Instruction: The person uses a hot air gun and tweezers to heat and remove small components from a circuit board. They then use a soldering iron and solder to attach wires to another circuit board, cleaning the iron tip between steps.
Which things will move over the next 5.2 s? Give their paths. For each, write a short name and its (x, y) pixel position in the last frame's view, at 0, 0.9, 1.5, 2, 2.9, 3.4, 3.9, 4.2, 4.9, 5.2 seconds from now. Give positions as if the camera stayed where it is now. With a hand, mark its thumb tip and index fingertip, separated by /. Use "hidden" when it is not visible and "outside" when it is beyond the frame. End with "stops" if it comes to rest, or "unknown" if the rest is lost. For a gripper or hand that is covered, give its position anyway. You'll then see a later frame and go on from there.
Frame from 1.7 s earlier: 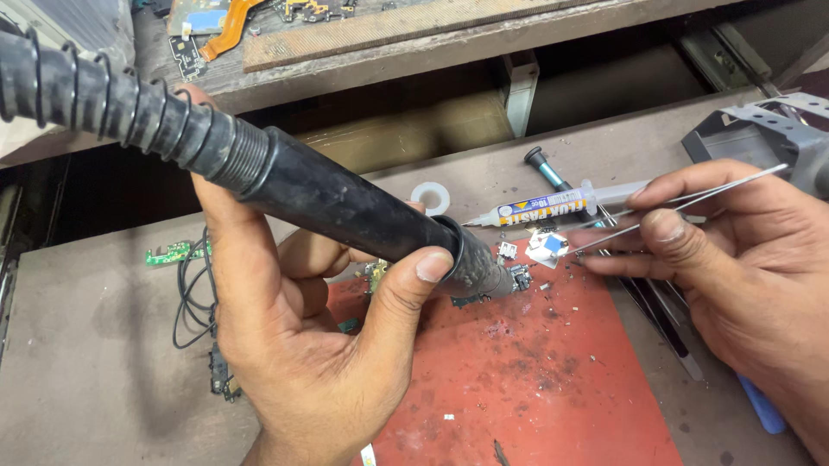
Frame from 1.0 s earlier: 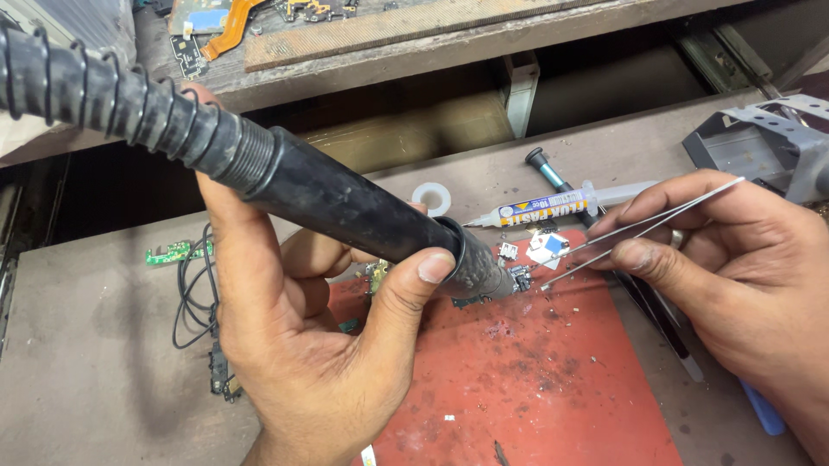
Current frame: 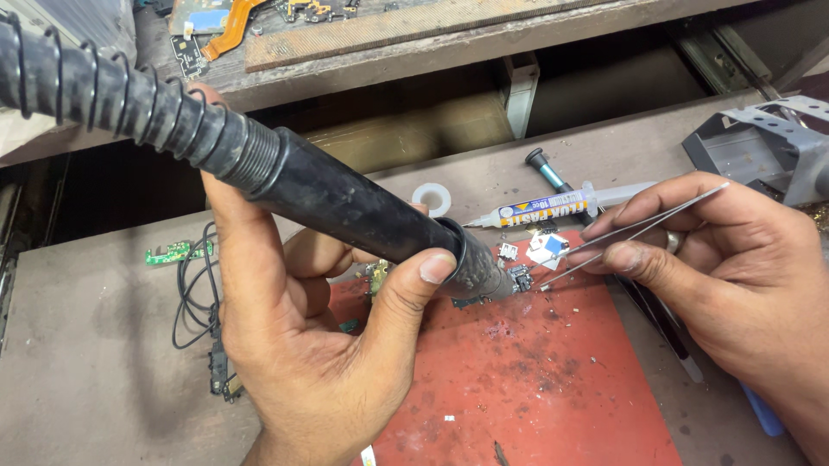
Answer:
black hot air gun: (350, 206) (349, 208) (345, 206) (342, 203) (341, 203) (343, 202) (340, 203) (343, 204) (345, 205) (323, 210)
silver metal tweezers: (635, 229) (639, 234) (637, 240) (636, 240) (632, 238) (635, 242) (636, 242) (637, 243) (640, 237) (681, 212)
left hand: (430, 247)/(220, 130) (430, 246)/(213, 133) (429, 250)/(211, 139) (425, 245)/(194, 132) (428, 239)/(188, 121) (429, 243)/(195, 132) (427, 242)/(190, 128) (427, 244)/(190, 131) (431, 241)/(192, 124) (421, 244)/(149, 128)
right hand: (621, 247)/(618, 219) (619, 250)/(625, 225) (620, 252)/(624, 232) (619, 256)/(618, 237) (617, 259)/(616, 229) (619, 253)/(626, 234) (621, 253)/(628, 237) (620, 253)/(629, 235) (620, 253)/(627, 226) (656, 232)/(686, 169)

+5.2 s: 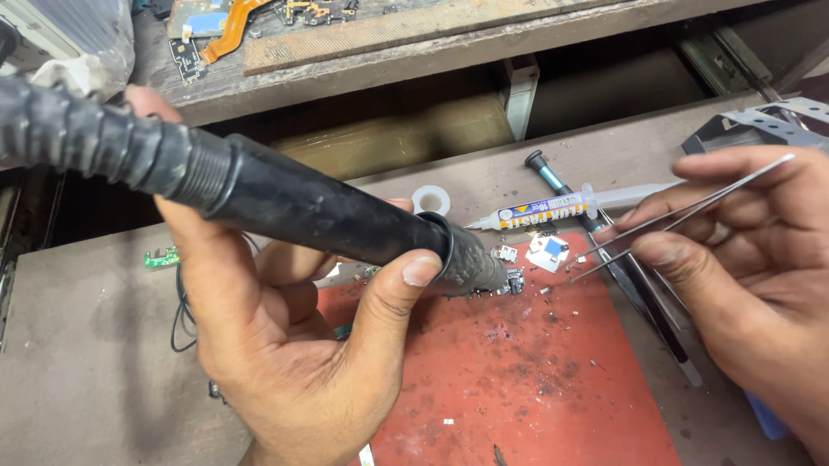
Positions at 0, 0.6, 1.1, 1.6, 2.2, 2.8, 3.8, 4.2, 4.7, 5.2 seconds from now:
black hot air gun: (317, 212) (316, 213) (320, 212) (301, 216) (298, 226) (352, 256) (624, 195) (591, 202) (577, 207) (608, 206)
silver metal tweezers: (683, 214) (590, 253) (611, 260) (606, 287) stops
left hand: (418, 247)/(138, 129) (418, 239)/(129, 139) (421, 242)/(145, 138) (405, 243)/(142, 149) (400, 256)/(296, 191) (421, 285)/(377, 234) (736, 213)/(663, 150) (704, 221)/(635, 157) (697, 229)/(623, 167) (741, 224)/(639, 168)
right hand: (658, 234)/(689, 171) (598, 270)/(613, 261) (591, 258)/(631, 256) outside outside outside outside outside outside outside

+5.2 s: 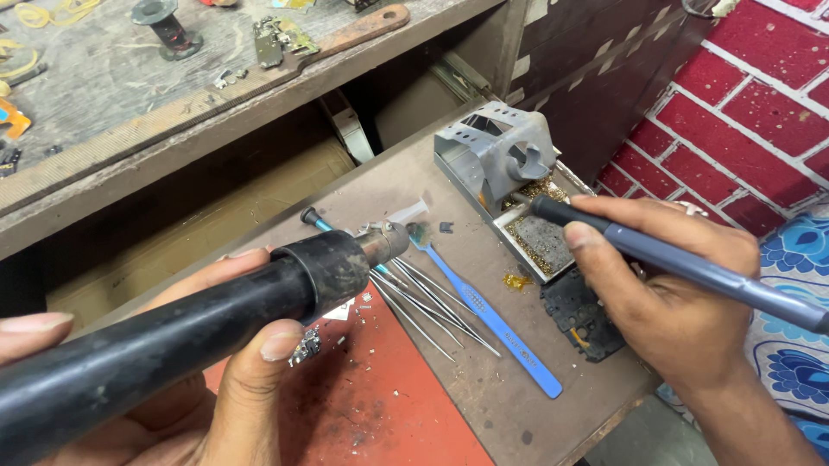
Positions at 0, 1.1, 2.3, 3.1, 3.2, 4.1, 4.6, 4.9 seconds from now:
black hot air gun: (149, 349) (141, 354) outside outside outside outside outside outside
blue-handled soldering iron: (644, 250) (634, 250) (504, 312) (430, 354) stops
left hand: (300, 306)/(240, 269) (299, 312)/(247, 265) (37, 423)/outside (54, 431)/outside (47, 440)/outside (35, 434)/outside (41, 438)/outside (43, 431)/outside
right hand: (577, 226)/(580, 193) (572, 220)/(578, 191) (439, 319)/(428, 289) (364, 361)/(367, 326) (363, 364)/(366, 328) stops

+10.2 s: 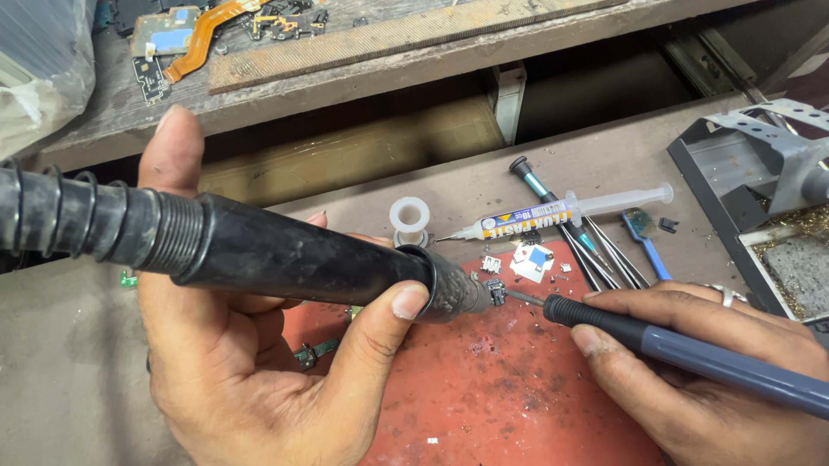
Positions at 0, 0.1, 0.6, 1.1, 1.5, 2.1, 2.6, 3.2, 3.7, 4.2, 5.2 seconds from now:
left hand: (408, 274)/(172, 137) (408, 274)/(172, 137) (408, 274)/(170, 135) (406, 277)/(166, 140) (412, 280)/(166, 140) (410, 279)/(171, 145) (404, 279)/(158, 147) (410, 274)/(164, 136) (412, 271)/(165, 129) (407, 280)/(173, 145) (406, 279)/(165, 144)
right hand: (584, 335)/(592, 294) (585, 335)/(593, 294) (586, 336)/(593, 295) (584, 335)/(589, 297) (584, 336)/(589, 301) (583, 336)/(591, 297) (589, 340)/(597, 308) stops

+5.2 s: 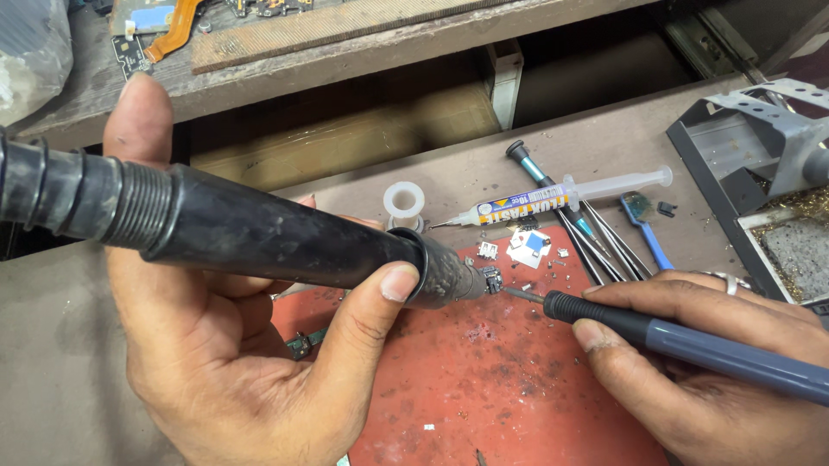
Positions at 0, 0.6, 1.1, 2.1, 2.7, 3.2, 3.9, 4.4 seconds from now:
black hot air gun: (272, 238) (272, 240) (273, 241) (272, 241) (271, 242) (272, 239) (258, 241) (256, 256)
blue-handled soldering iron: (680, 344) (677, 342) (677, 341) (679, 341) (672, 341) (677, 338) outside outside
left hand: (394, 258)/(136, 117) (395, 257)/(137, 115) (395, 258)/(137, 113) (392, 254)/(128, 112) (391, 259)/(132, 118) (393, 256)/(134, 118) (372, 247)/(262, 189) (360, 268)/(294, 223)
right hand: (586, 327)/(594, 294) (581, 324)/(590, 291) (583, 323)/(589, 289) (586, 321)/(593, 282) (581, 326)/(587, 289) (584, 318)/(593, 281) outside outside

